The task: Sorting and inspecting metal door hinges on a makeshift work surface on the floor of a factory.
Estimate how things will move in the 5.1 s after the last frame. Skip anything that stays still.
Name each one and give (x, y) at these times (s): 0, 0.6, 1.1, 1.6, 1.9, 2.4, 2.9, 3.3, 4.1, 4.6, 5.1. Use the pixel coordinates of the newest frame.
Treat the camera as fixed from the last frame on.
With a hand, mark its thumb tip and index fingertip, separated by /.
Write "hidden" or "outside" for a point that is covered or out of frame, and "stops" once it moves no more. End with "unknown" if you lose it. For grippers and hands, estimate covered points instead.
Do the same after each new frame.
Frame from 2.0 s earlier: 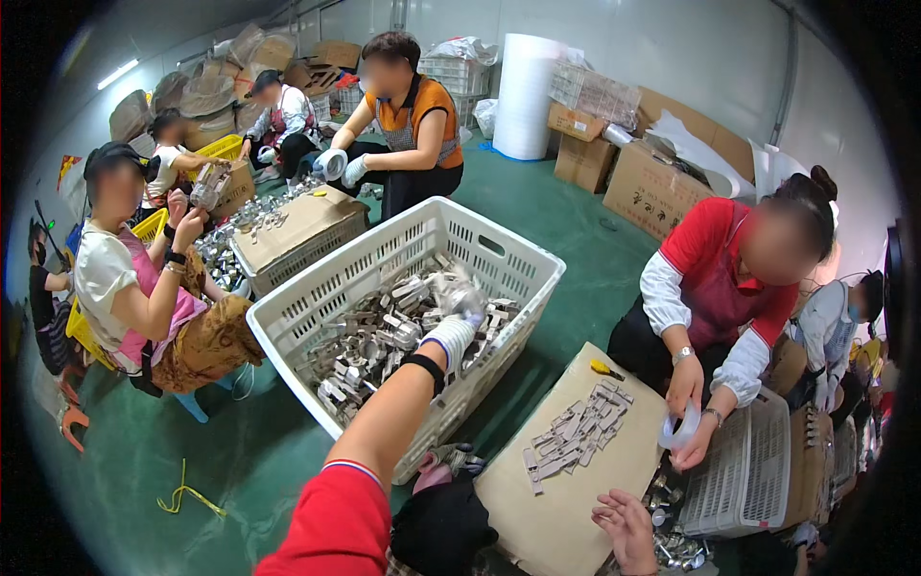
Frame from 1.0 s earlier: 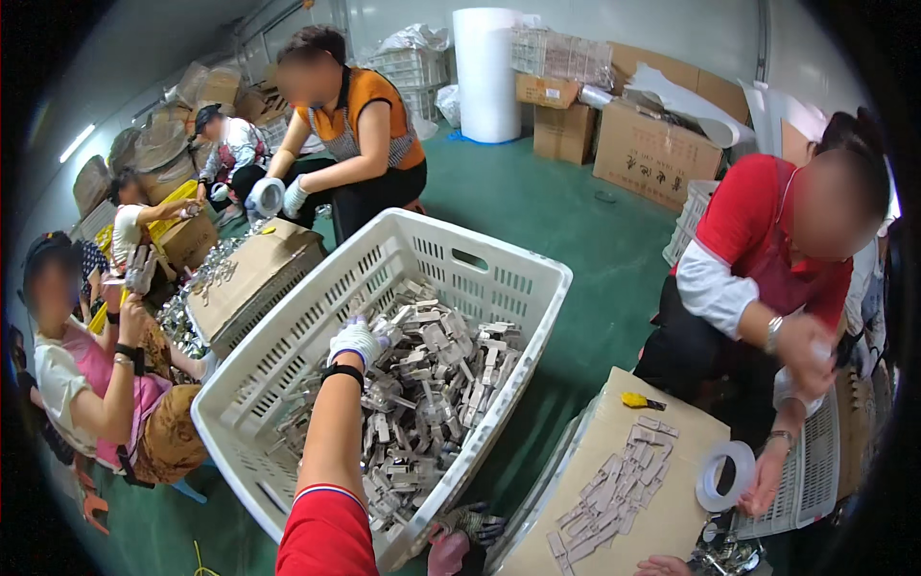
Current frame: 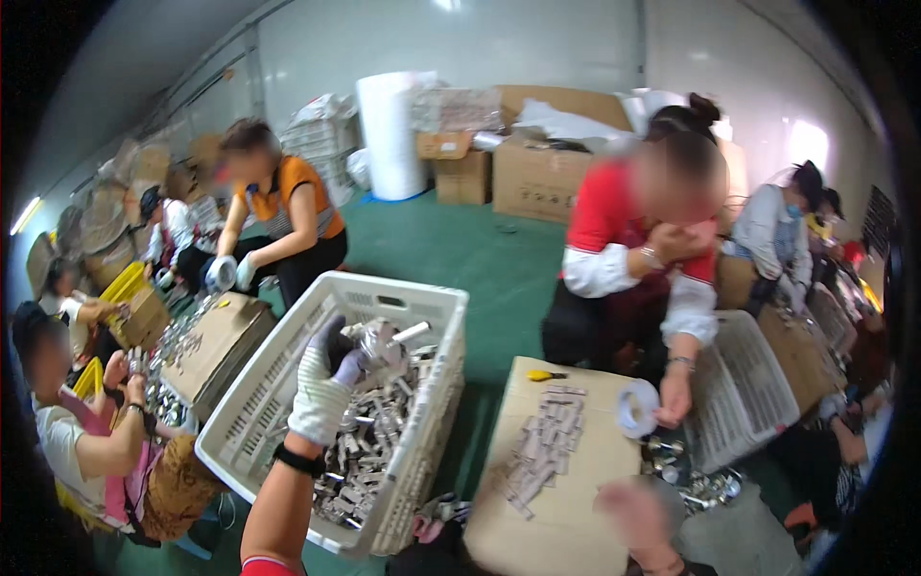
taped bundle of metal hinges: (380, 346) (638, 432) (590, 436) (586, 449) (554, 456) (600, 440) (450, 396) (320, 375) hidden hidden hidden
left hand: (360, 360)/(344, 322) (597, 487)/(545, 430) (594, 462)/(609, 448) (618, 488)/(603, 449) (604, 510)/(593, 466) (617, 471)/(593, 438) (478, 398)/(489, 395) (519, 404)/(538, 395) (575, 445)/(579, 447) (620, 415)/(629, 446) (643, 397)/(649, 435)
right hand: (609, 517)/(613, 486) (648, 494)/(640, 492) (606, 490)/(596, 491) (600, 495)/(592, 498) (583, 504)/(577, 488) (617, 482)/(604, 480) (587, 496)/(579, 493) (587, 498)/(581, 495) (672, 445)/(649, 450) (700, 442)/(682, 444) (721, 448)/(706, 447)

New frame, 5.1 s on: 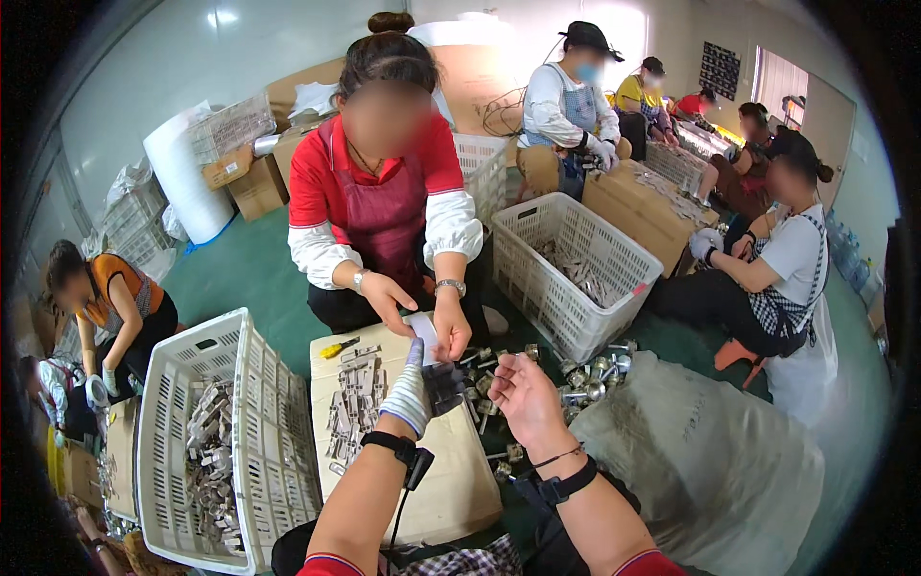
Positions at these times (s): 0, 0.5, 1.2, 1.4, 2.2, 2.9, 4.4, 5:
strip of clear tape: (423, 334) (424, 334) (439, 386) (446, 414) (462, 410) (445, 416) (446, 403) (450, 387)
left hand: (414, 334)/(449, 366) (434, 355)/(440, 362) (458, 448)/(460, 453) (478, 503)/(483, 508) (498, 506)/(503, 507) (497, 513)/(508, 518) (499, 514)/(507, 507) (508, 512)/(508, 508)
right hand: (523, 356)/(503, 361) (517, 359)/(502, 362) (533, 355)/(519, 358) (546, 366)/(531, 369) (549, 373)/(540, 376) (513, 381)/(505, 387) (409, 460)/(400, 429) (371, 458)/(353, 429)

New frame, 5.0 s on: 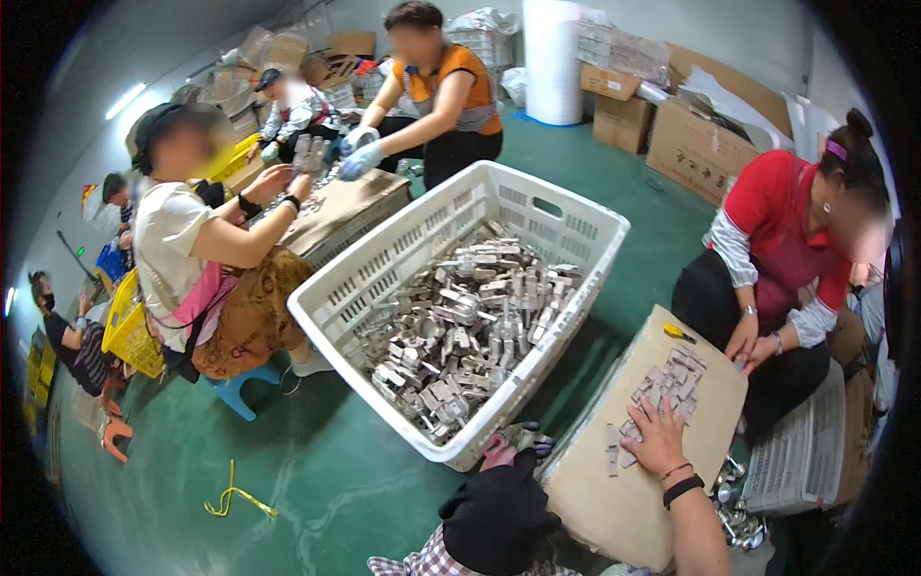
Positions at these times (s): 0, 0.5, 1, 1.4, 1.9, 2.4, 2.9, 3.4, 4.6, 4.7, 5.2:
strip of clear tape: (722, 446) (713, 462) (705, 462) (721, 448) (717, 444) (710, 456) (710, 458) (715, 458) (701, 462) (701, 466) (702, 478)
flat metal hinge: hidden hidden hidden hidden (649, 463) (641, 460) (642, 458) (650, 463) (676, 410) (688, 419) (699, 540)
pile of flat metal hinges: (665, 396) (668, 410) (658, 406) (650, 408) (653, 414) (658, 407) stops
left hand: (650, 570)/(649, 567) (645, 570)/(636, 571) (640, 571)/(631, 574) (643, 570)/outside (648, 568)/(652, 570) (650, 566)/(651, 575) (649, 564)/(650, 574) (641, 573)/(643, 572) (637, 564)/(631, 564) stops
right hand: (622, 444)/(632, 408) (683, 438)/(695, 415) (662, 423)/(672, 415) (676, 370)/(685, 352) (665, 411)/(676, 390) (655, 467)/(669, 454) (649, 466)/(658, 458) (659, 471)/(661, 470) (687, 424)/(682, 424) (702, 441)/(697, 440) (713, 551)/(710, 547)

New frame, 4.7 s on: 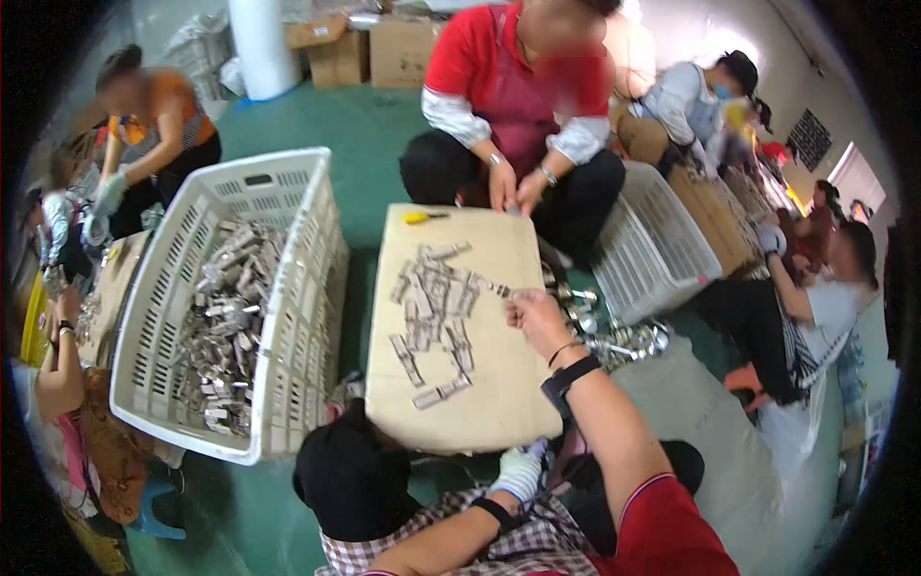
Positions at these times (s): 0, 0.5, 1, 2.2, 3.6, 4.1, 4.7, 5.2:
flat metal hinge: (489, 285) (584, 388) (545, 404) (546, 413) (563, 410) stops
flat metal hinge: (442, 392) (442, 392) (442, 392) (442, 392) (435, 402) (563, 377) (553, 390) (552, 390)
left hand: (546, 439)/(543, 441) (544, 436)/(548, 443) (543, 439)/(545, 450) (543, 439)/(546, 447) (554, 463)/(550, 450) (551, 440)/(553, 451) stops
right hand: (519, 297)/(515, 299) (609, 389)/(603, 387) (569, 399)/(565, 402) (566, 405)/(563, 407) (437, 399)/(427, 391) (580, 377)/(578, 372) (569, 384)/(567, 381) (568, 385)/(566, 382)

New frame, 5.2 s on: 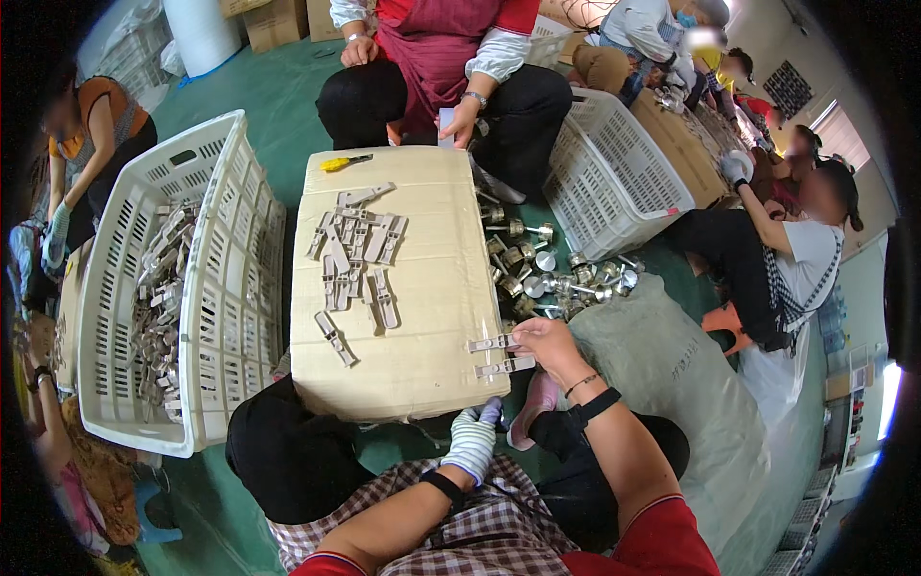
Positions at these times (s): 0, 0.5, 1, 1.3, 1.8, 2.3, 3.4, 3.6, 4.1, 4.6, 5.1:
flat metal hinge: (386, 300) (386, 300) (386, 300) (386, 300) (404, 275) (499, 312) (487, 317) (484, 318) (481, 318) hidden hidden
right hand: (514, 334)/(513, 331) (514, 334)/(511, 335) (516, 336)/(515, 336) (488, 311)/(488, 298) (416, 291)/(427, 287) (518, 301)/(516, 299) (507, 308)/(506, 309) (505, 309)/(503, 310) (501, 311)/(501, 314) (408, 322)/(409, 316) (398, 301)/(399, 298)

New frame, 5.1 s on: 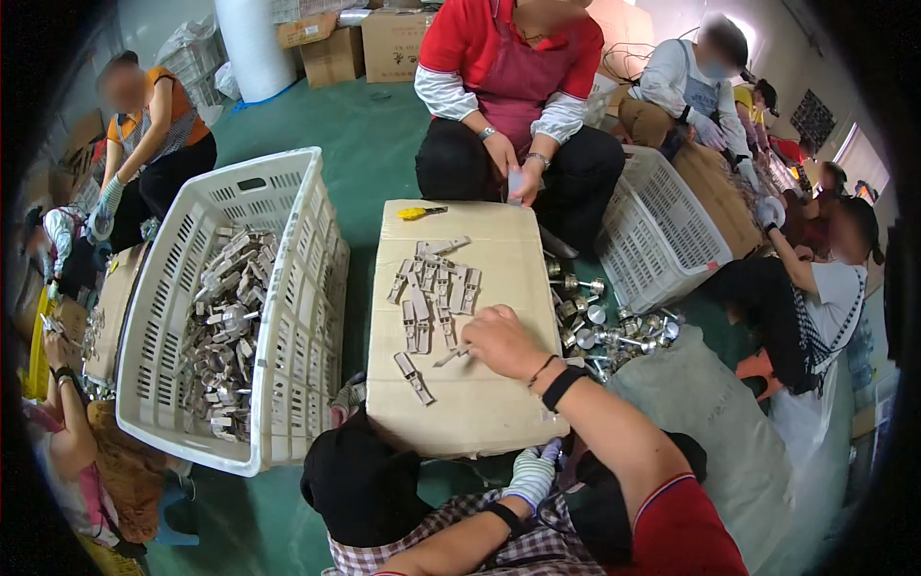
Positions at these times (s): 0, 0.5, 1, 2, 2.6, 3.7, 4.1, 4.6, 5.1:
flat metal hinge: (453, 354) (491, 359) (478, 369) (549, 343) (546, 344) (545, 343) (543, 342) (546, 343) (550, 345)
flat metal hinge: (414, 377) (414, 377) (414, 377) (414, 377) (414, 377) (414, 377) (414, 377) (414, 377) (418, 404)
right hand: (469, 347)/(469, 344) (502, 353)/(515, 353) (467, 390)/(480, 367) (566, 337)/(564, 337) (562, 338)/(560, 337) (558, 338)/(556, 338) (557, 338)/(555, 340) (514, 352)/(508, 342) (441, 393)/(422, 386)

